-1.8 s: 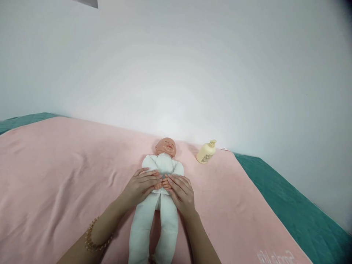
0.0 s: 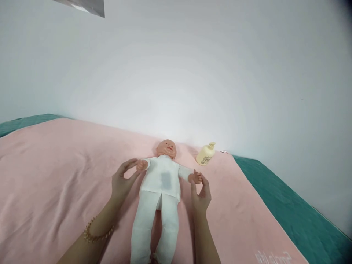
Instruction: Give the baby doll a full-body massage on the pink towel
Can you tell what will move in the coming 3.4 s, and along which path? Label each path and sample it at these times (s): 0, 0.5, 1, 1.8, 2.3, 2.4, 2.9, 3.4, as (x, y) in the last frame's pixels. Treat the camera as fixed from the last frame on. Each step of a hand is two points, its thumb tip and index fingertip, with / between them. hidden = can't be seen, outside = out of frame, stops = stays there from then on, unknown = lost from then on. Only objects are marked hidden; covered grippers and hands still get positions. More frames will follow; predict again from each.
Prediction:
left hand: (141, 169)/(135, 161) (155, 184)/(159, 179) (155, 185)/(161, 180) (119, 158)/(120, 155) (114, 164)/(115, 162) (113, 165)/(114, 162) (115, 160)/(116, 157) (154, 184)/(159, 179)
right hand: (194, 181)/(199, 174) (174, 188)/(170, 181) (171, 189)/(166, 183) (207, 180)/(212, 181) (210, 184)/(210, 185) (210, 184)/(210, 185) (209, 182)/(210, 182) (179, 188)/(179, 179)

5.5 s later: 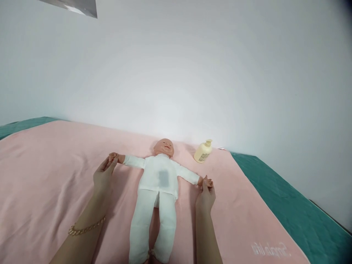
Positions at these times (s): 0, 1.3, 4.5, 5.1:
left hand: (117, 161)/(113, 157) (154, 181)/(162, 176) (115, 156)/(116, 162) (123, 148)/(129, 148)
right hand: (205, 180)/(207, 178) (170, 187)/(162, 181) (203, 176)/(205, 174) (201, 159)/(198, 156)

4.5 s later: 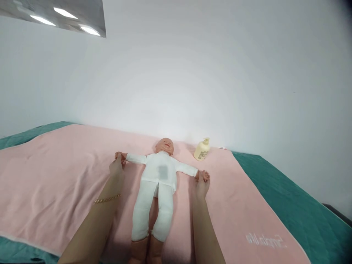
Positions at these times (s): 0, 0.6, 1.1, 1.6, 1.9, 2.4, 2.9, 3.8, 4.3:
left hand: (121, 153)/(121, 158) (127, 146)/(133, 146) (140, 140)/(144, 144) (150, 143)/(151, 149) (151, 143)/(150, 150) (144, 141)/(146, 144) (131, 148)/(132, 149) (130, 180)/(128, 175) (129, 171)/(123, 163)
right hand: (200, 171)/(203, 171) (198, 156)/(196, 154) (191, 147)/(190, 145) unknown

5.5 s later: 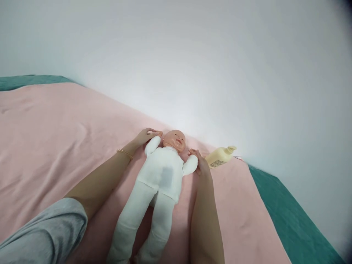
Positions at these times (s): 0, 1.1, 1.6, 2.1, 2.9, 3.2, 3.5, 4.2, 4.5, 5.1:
left hand: (160, 133)/(157, 133) (139, 135)/(133, 127) (119, 157)/(114, 148) (120, 178)/(119, 173) (131, 148)/(126, 137) (146, 131)/(145, 127) (150, 129)/(151, 129) (155, 133)/(154, 134) (149, 130)/(149, 132) (132, 142)/(126, 132)
right hand: (168, 141)/(171, 136) (217, 183)/(222, 180) (204, 214)/(209, 204) (196, 212)/(194, 204) (209, 191)/(217, 185) (216, 167)/(214, 160) (209, 152)/(208, 149) unknown

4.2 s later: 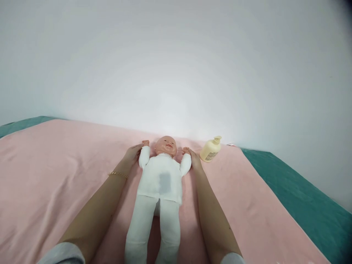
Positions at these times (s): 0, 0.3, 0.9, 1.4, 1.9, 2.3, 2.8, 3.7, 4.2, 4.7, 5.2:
left hand: (145, 144)/(145, 146) (138, 143)/(140, 145) (123, 160)/(116, 152) (122, 192)/(113, 183) (121, 201)/(121, 196) (111, 189)/(102, 179) (128, 147)/(123, 143) (146, 142)/(147, 144) (136, 141)/(136, 136) (122, 158)/(115, 149) (116, 193)/(112, 186)

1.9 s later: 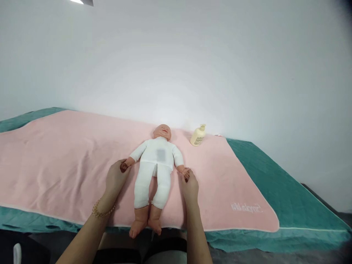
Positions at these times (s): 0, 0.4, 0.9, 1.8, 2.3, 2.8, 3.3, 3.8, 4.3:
left hand: (131, 164)/(130, 162) (124, 154)/(117, 149) (134, 128)/(131, 126) (147, 127)/(148, 130) (140, 125)/(139, 123) (131, 135)/(124, 130) (127, 160)/(123, 157) (127, 162)/(125, 159) (118, 144)/(118, 145)
right hand: (182, 174)/(184, 168) (195, 159)/(199, 157) (192, 134)/(192, 133) (172, 136)/(173, 132) (185, 131)/(185, 129) (194, 148)/(199, 145) (189, 169)/(196, 164) (187, 172)/(193, 167) (198, 157)/(199, 156)

